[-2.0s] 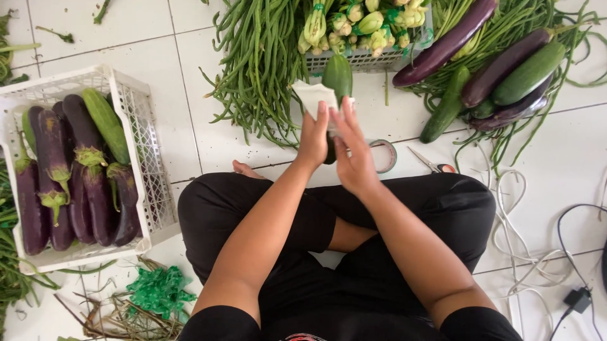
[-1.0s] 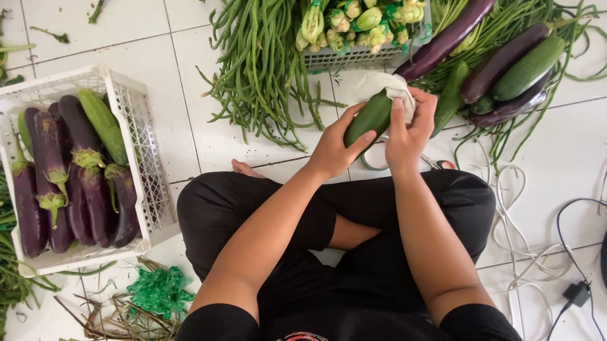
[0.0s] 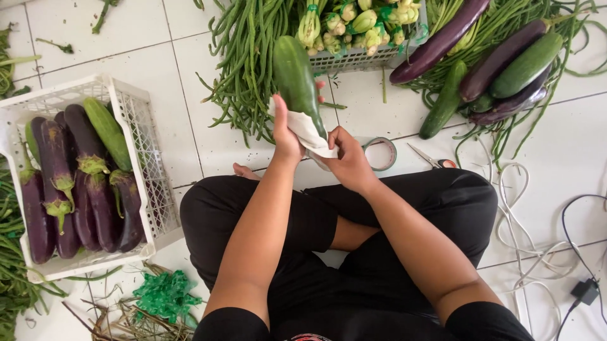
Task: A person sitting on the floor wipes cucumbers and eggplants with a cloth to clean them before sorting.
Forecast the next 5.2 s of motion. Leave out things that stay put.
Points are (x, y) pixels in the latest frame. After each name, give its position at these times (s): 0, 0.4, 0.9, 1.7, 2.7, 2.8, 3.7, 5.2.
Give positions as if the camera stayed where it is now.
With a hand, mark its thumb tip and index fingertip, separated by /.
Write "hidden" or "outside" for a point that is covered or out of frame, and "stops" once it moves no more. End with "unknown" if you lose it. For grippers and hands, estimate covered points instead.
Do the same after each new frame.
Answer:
thick dark green cucumber: (298, 88) (304, 91) (367, 116) (362, 125) (365, 137) (368, 133) (313, 86) (358, 127)
white wiping cloth: (308, 133) (330, 116) (396, 97) (365, 96) (364, 108) (367, 103) (322, 116) (394, 118)
left hand: (271, 96)/(298, 73) (288, 95)/(303, 72) (375, 131)/(363, 104) (375, 141)/(359, 113) (375, 149)/(359, 123) (378, 151)/(363, 119) (292, 99)/(305, 81) (371, 133)/(363, 106)
right hand: (321, 154)/(336, 149) (353, 129)/(362, 118) (404, 107)/(414, 82) (372, 104)/(396, 71) (386, 98)/(379, 97) (402, 96)/(388, 99) (325, 149)/(317, 147) (420, 102)/(398, 106)

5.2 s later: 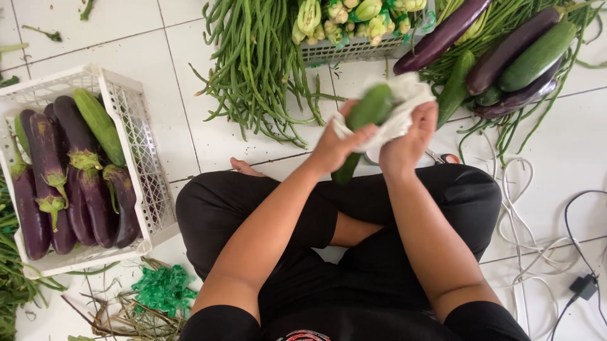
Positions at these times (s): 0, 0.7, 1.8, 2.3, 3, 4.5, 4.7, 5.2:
thick dark green cucumber: (361, 123) (373, 132) (321, 88) (300, 95) (360, 154) (319, 101) (351, 117) (349, 122)
white wiping cloth: (398, 114) (406, 120) (329, 132) (324, 143) (397, 85) (345, 113) (379, 108) (376, 113)
left hand: (374, 129)/(367, 101) (383, 145)/(384, 116) (311, 93)/(314, 73) (292, 93)/(292, 66) (366, 135)/(377, 109) (321, 87)/(311, 79) (359, 115)/(356, 96) (355, 118)/(358, 104)
right hand: (427, 98)/(403, 101) (437, 88)/(423, 83) (340, 141)/(343, 114) (331, 159)/(334, 132) (392, 123)/(403, 96) (335, 150)/(335, 122) (352, 132)/(359, 123) (359, 130)/(356, 117)

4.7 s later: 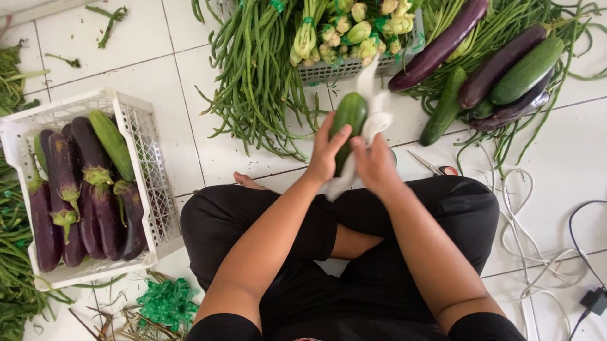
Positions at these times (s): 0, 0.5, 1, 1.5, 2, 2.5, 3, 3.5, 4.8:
thick dark green cucumber: (348, 128) (347, 133) (365, 147) (305, 115) (345, 150) (335, 204) (170, 218) (144, 222) (115, 146)
white wiping cloth: (376, 119) (372, 124) (398, 110) (346, 123) (362, 121) (348, 151) (305, 134) (311, 160) (301, 176)
left hand: (355, 126)/(352, 108) (352, 128)/(354, 116) (369, 147)/(372, 127) (328, 117)/(294, 94) (371, 171)/(350, 129) (340, 204)/(348, 191) (189, 238)/(166, 215) (151, 214)/(122, 217) (268, 166)/(265, 142)
right hand: (349, 142)/(356, 134) (356, 140)/(354, 128) (387, 136)/(382, 123) (340, 142)/(335, 155) (371, 122)/(354, 138) (363, 156)/(350, 157) (339, 136)/(334, 154) (317, 149)/(322, 159) (300, 177)/(303, 176)

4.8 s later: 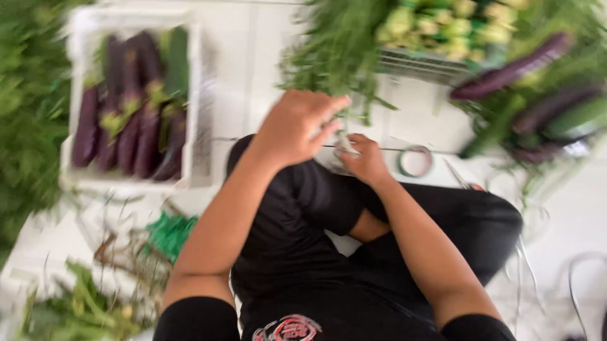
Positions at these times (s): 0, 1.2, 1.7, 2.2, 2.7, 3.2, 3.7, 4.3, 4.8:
white wiping cloth: (341, 152) (462, 163) (482, 131) (470, 148) (476, 177) (539, 120) (506, 114) (479, 125) (464, 119)
long glossy purple eggplant: (512, 69) (512, 69) (518, 88) (537, 101) (418, 147) (422, 148) (438, 121) (429, 124) (428, 109)
left hand: (336, 120)/(343, 98) (371, 154)/(362, 142) (368, 151)/(357, 142) (369, 143)/(365, 129) (422, 141)/(447, 139) (410, 144)/(427, 115) (443, 140)/(435, 109) (433, 142)/(423, 119) (431, 132)/(424, 112)
right hand: (341, 152)/(343, 152) (480, 105)/(485, 110) (520, 96)/(503, 92) (510, 132)/(525, 110) (462, 198)/(443, 169) (558, 139)/(577, 129) (502, 128)/(507, 99) (472, 117)/(486, 108) (415, 139)/(449, 129)

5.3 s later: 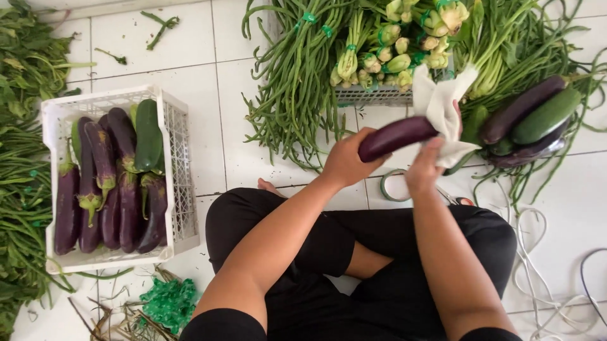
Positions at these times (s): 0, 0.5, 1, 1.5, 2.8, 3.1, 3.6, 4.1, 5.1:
white wiping cloth: (444, 109) (424, 131) (404, 141) (440, 127) (442, 139) (418, 147) (439, 150) (400, 129) (467, 135)
long glossy purple eggplant: (391, 137) (380, 140) (380, 135) (388, 139) (390, 150) (383, 156) (387, 163) (384, 151) (393, 152)
left hand: (386, 158)/(380, 138) (385, 158)/(380, 139) (381, 161)/(376, 144) (378, 151)/(379, 148) (389, 173)/(379, 150) (392, 174)/(380, 153) (391, 183)/(376, 155) (384, 176)/(375, 146) (390, 166)/(379, 146)
right hand: (429, 137)/(436, 129) (401, 150)/(428, 120) (382, 159)/(401, 140) (433, 127)/(435, 118) (471, 127)/(450, 121) (451, 149)/(427, 136) (441, 131)/(429, 148) (385, 168)/(403, 163) (506, 136)/(482, 115)

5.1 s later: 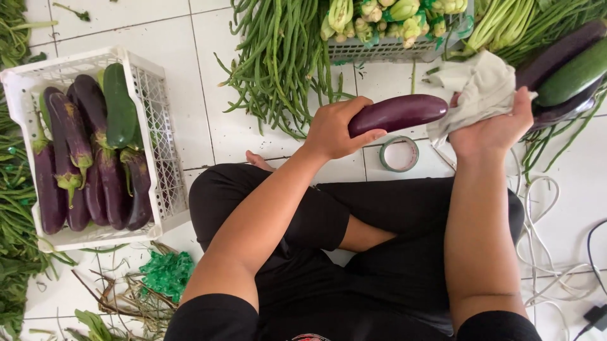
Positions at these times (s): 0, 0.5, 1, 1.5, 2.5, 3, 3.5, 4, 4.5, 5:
white wiping cloth: (477, 90) (378, 124) (436, 102) (419, 108) (406, 97) (421, 114) (426, 116) (420, 113) (409, 114) (400, 103)
long glossy purple eggplant: (389, 115) (367, 109) (376, 117) (373, 120) (368, 116) (376, 128) (380, 127) (375, 126) (365, 124) (370, 104)
left hand: (385, 131)/(373, 107) (367, 128)/(369, 109) (377, 136)/(372, 110) (377, 135)/(371, 112) (365, 129)/(394, 98) (381, 134)/(409, 115) (384, 135)/(414, 112) (381, 130)/(413, 113) (391, 157)/(413, 103) (388, 132)/(401, 86)
right hand: (525, 89)/(497, 65) (403, 106)/(408, 109) (494, 74)/(486, 65) (456, 83)/(437, 79) (396, 137)/(413, 112) unknown

